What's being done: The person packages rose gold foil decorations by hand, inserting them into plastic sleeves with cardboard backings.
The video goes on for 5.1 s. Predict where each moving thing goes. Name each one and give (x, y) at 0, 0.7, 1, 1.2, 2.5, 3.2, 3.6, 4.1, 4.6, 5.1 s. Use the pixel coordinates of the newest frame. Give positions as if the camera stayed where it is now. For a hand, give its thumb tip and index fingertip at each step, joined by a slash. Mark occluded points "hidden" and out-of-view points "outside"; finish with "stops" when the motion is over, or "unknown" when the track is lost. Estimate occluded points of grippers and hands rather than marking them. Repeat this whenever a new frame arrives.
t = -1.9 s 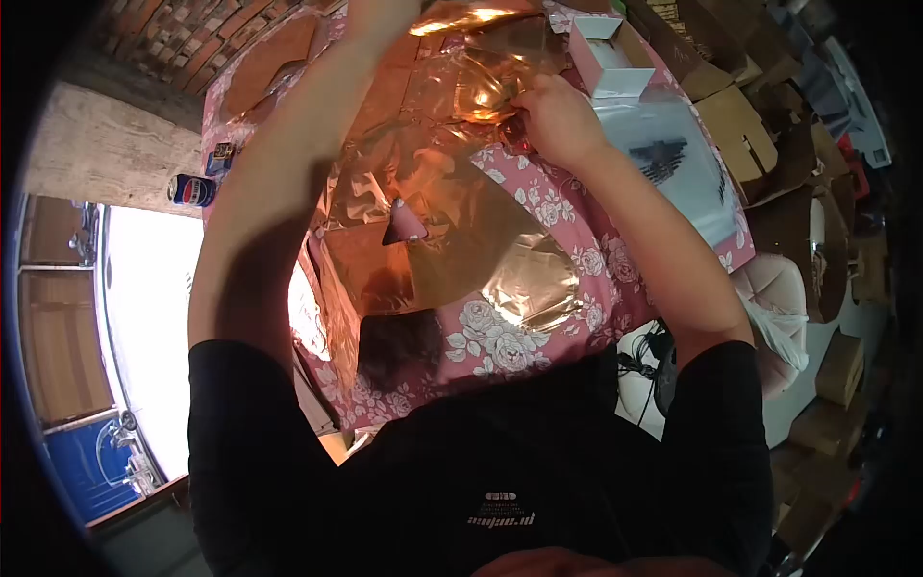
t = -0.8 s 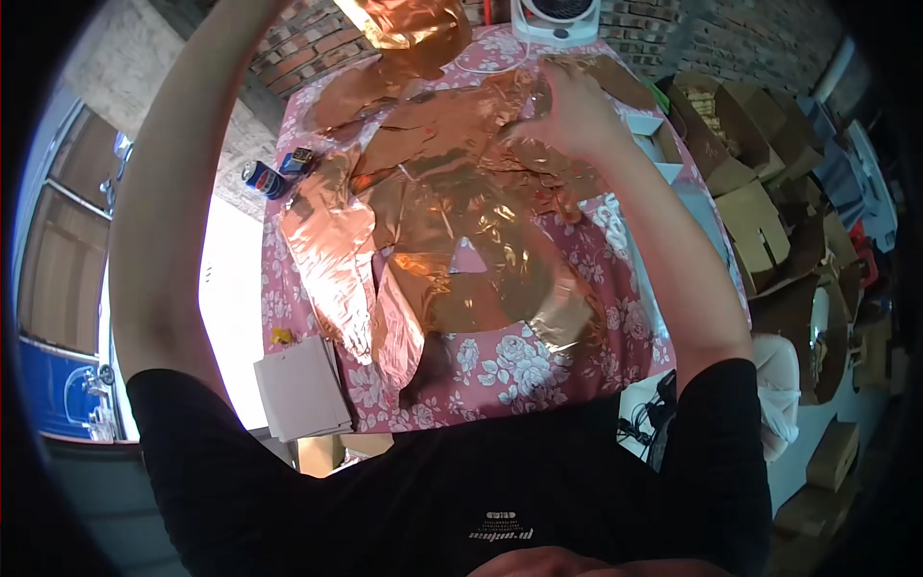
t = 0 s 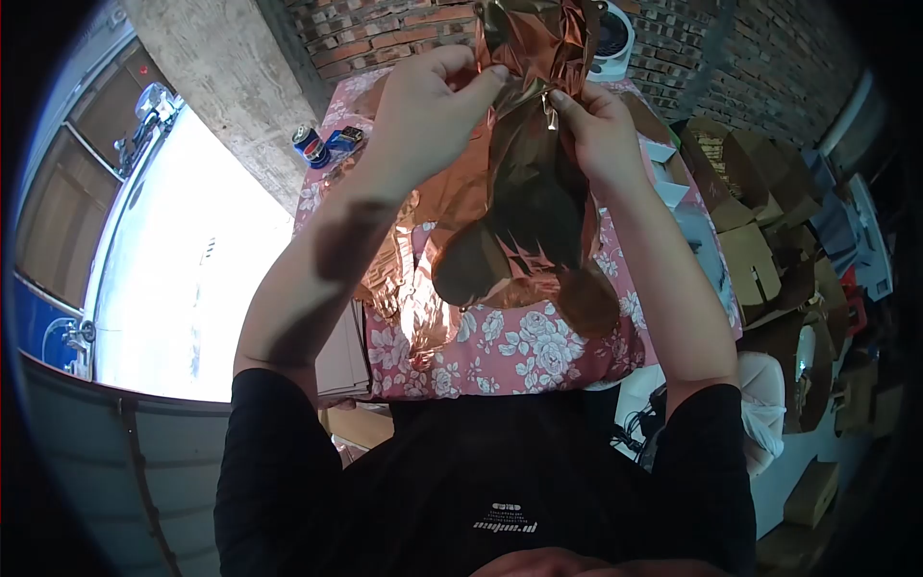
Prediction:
rose gold foil letter balloon: (531, 151) (495, 159) (489, 165) (494, 177) (565, 224) (597, 338) (608, 380) (612, 357) (541, 279) (539, 277)
left hand: (505, 78)/(497, 79) (458, 50)/(460, 52) (437, 20)/(447, 23) (388, 2)/outside (486, 112)/(496, 122) (575, 297)/(579, 323) (592, 346)/(580, 347) (601, 328)/(604, 314) (490, 238)/(492, 238) (485, 231)/(479, 220)
right hand: (551, 89)/(543, 88) (537, 179)/(543, 164) (569, 160)/(567, 155) (580, 156)/(575, 150) (618, 234)/(613, 228) (578, 405)/(582, 399) (563, 452)/(565, 437) (563, 442)/(566, 430) (533, 368)/(529, 353) (548, 381)/(546, 365)

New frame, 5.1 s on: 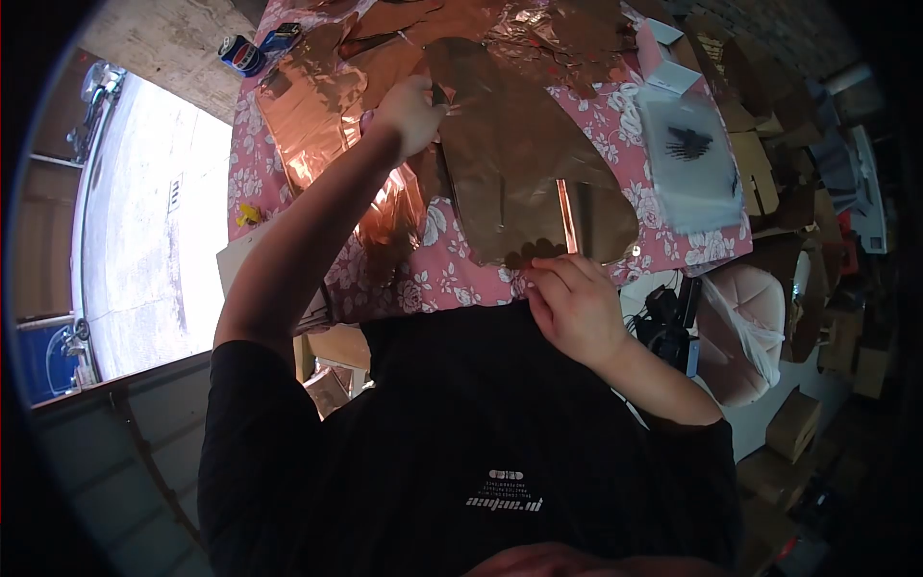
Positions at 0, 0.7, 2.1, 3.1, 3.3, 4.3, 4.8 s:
rose gold foil letter balloon: (522, 162) (517, 159) (514, 170) (486, 222) stops
rose gold foil letter balloon: (312, 118) (312, 118) (312, 118) (299, 148) (292, 135) (192, 131) (96, 143)
left hand: (449, 108)/(442, 97) (442, 99)/(433, 86) (330, 167)/(327, 127) (259, 153)/(261, 134) (257, 129)/(254, 128) unknown
right hand: (539, 292)/(536, 273) (549, 261)/(552, 243) (543, 257)/(544, 250) (292, 123)/(295, 114) (287, 112)/(292, 92) unknown

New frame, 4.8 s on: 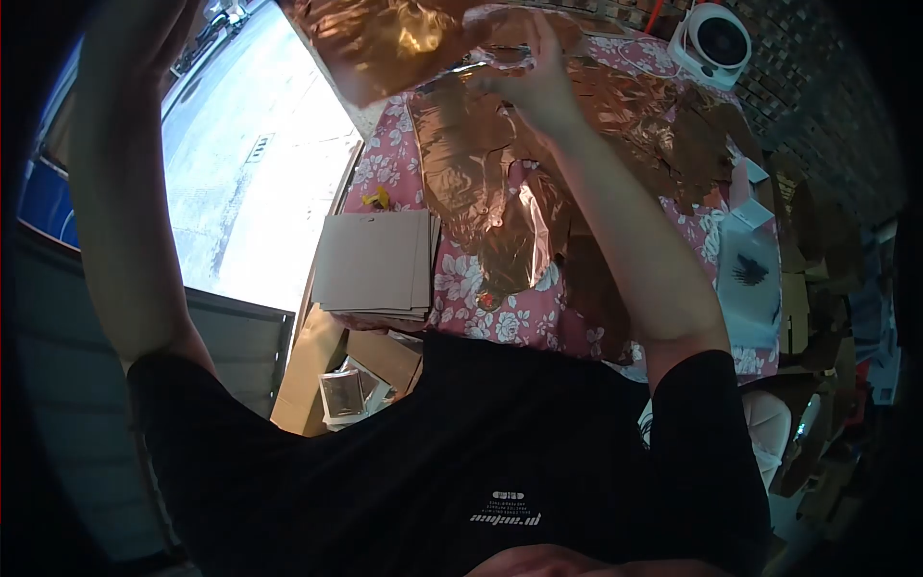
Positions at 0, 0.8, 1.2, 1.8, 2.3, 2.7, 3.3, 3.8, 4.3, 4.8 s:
rose gold foil letter balloon: (387, 40) (599, 242) (623, 251) (623, 249) (623, 247) (623, 250) (629, 265) stops
right hand: (477, 67)/(503, 34) (635, 334)/(644, 326) (651, 330)/(664, 320) (653, 327)/(670, 318) (651, 330)/(669, 320) (651, 328)/(668, 319) (650, 328)/(668, 319) (679, 287)/(705, 272) (675, 282)/(686, 281) (669, 255)/(670, 258)

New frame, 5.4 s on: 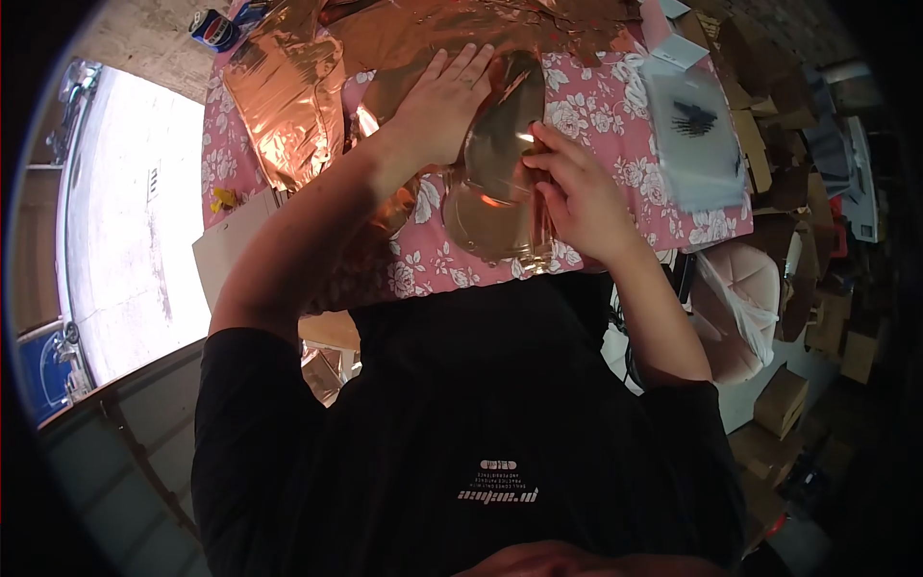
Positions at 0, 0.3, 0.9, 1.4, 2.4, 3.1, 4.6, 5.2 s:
rose gold foil letter A balloon: (382, 101) (382, 101) (382, 101) (382, 101) (382, 101) (397, 139) (451, 179) hidden
left hand: (477, 121)/(488, 67) (469, 113)/(488, 67) (469, 109)/(486, 56) (507, 92)/(529, 53) (464, 65)/(449, 27) (362, 162)/(346, 156) (491, 118)/(463, 68) (444, 147)/(450, 86)
right hand: (547, 180)/(536, 157) (540, 161)/(537, 118) (518, 173)/(521, 114) (514, 177)/(518, 116) (527, 186)/(516, 131) unknown

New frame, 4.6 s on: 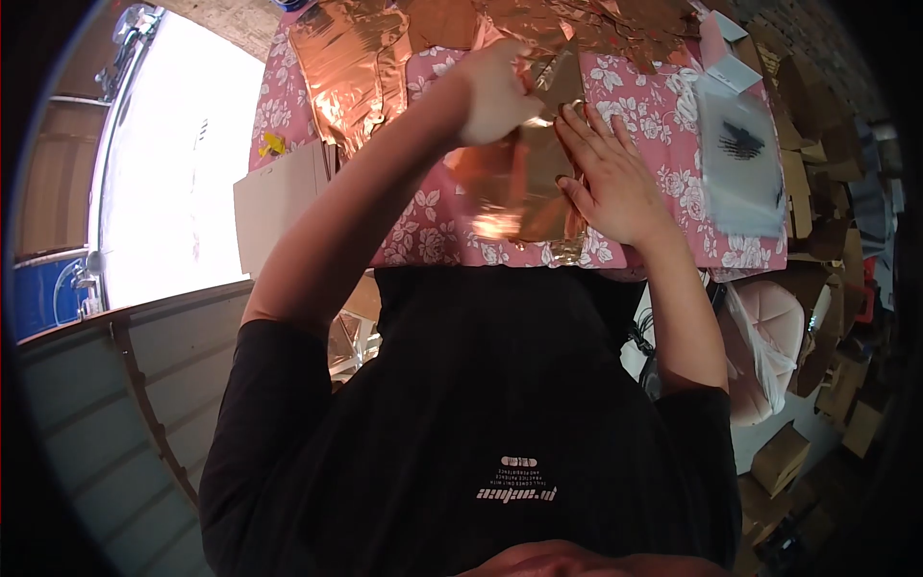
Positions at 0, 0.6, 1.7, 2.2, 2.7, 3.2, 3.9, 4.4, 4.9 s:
rose gold foil letter balloon: (537, 150) (532, 145) (532, 142) (527, 140) (527, 137) (527, 141) (537, 138) (535, 141) (527, 121)
left hand: (543, 101)/(522, 53) (495, 126)/(508, 70) (506, 116)/(499, 61) (480, 105)/(480, 65) (482, 103)/(496, 53) (497, 135)/(514, 65) (527, 162)/(537, 102) (521, 153)/(532, 94) (528, 218)/(533, 167)
right hand: (569, 178)/(563, 120) (581, 184)/(568, 130) (588, 180)/(566, 123) (586, 179)/(562, 119) (583, 178)/(565, 116) (582, 179)/(564, 116) (600, 156)/(593, 94) (577, 163)/(558, 129) (574, 165)/(555, 131)

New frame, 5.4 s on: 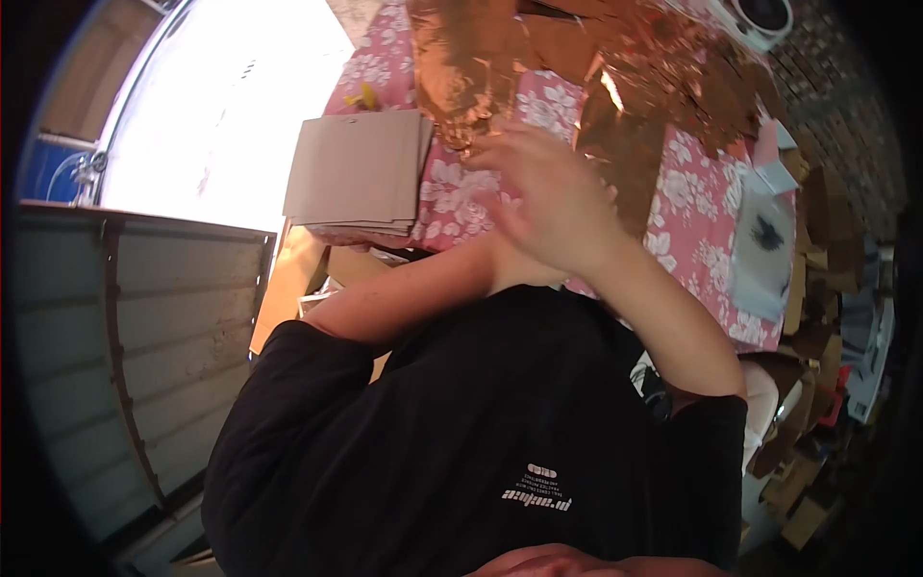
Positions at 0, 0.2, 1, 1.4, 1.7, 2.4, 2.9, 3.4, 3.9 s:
rose gold foil letter balloon: (623, 151) (615, 147) (597, 243) (616, 215) (616, 218) (616, 216) (618, 214) (602, 209) (602, 209)
cardboard backing card: (353, 169) (353, 169) (550, 130) (616, 134) stops
left hand: (593, 245)/(611, 204) (590, 247)/(612, 208) (599, 247)/(607, 217) (597, 249)/(612, 208) (595, 249)/(613, 208) (594, 246)/(614, 211) (595, 247)/(616, 209) (596, 149)/(615, 140) (593, 146)/(612, 137)
right hand: (487, 200)/(484, 159) (373, 226)/(370, 191) (619, 196)/(620, 178) (646, 193)/(634, 170) (644, 188)/(633, 166) (645, 184)/(636, 165) (644, 183)/(635, 166) (646, 182)/(637, 166) (648, 254)/(635, 217)

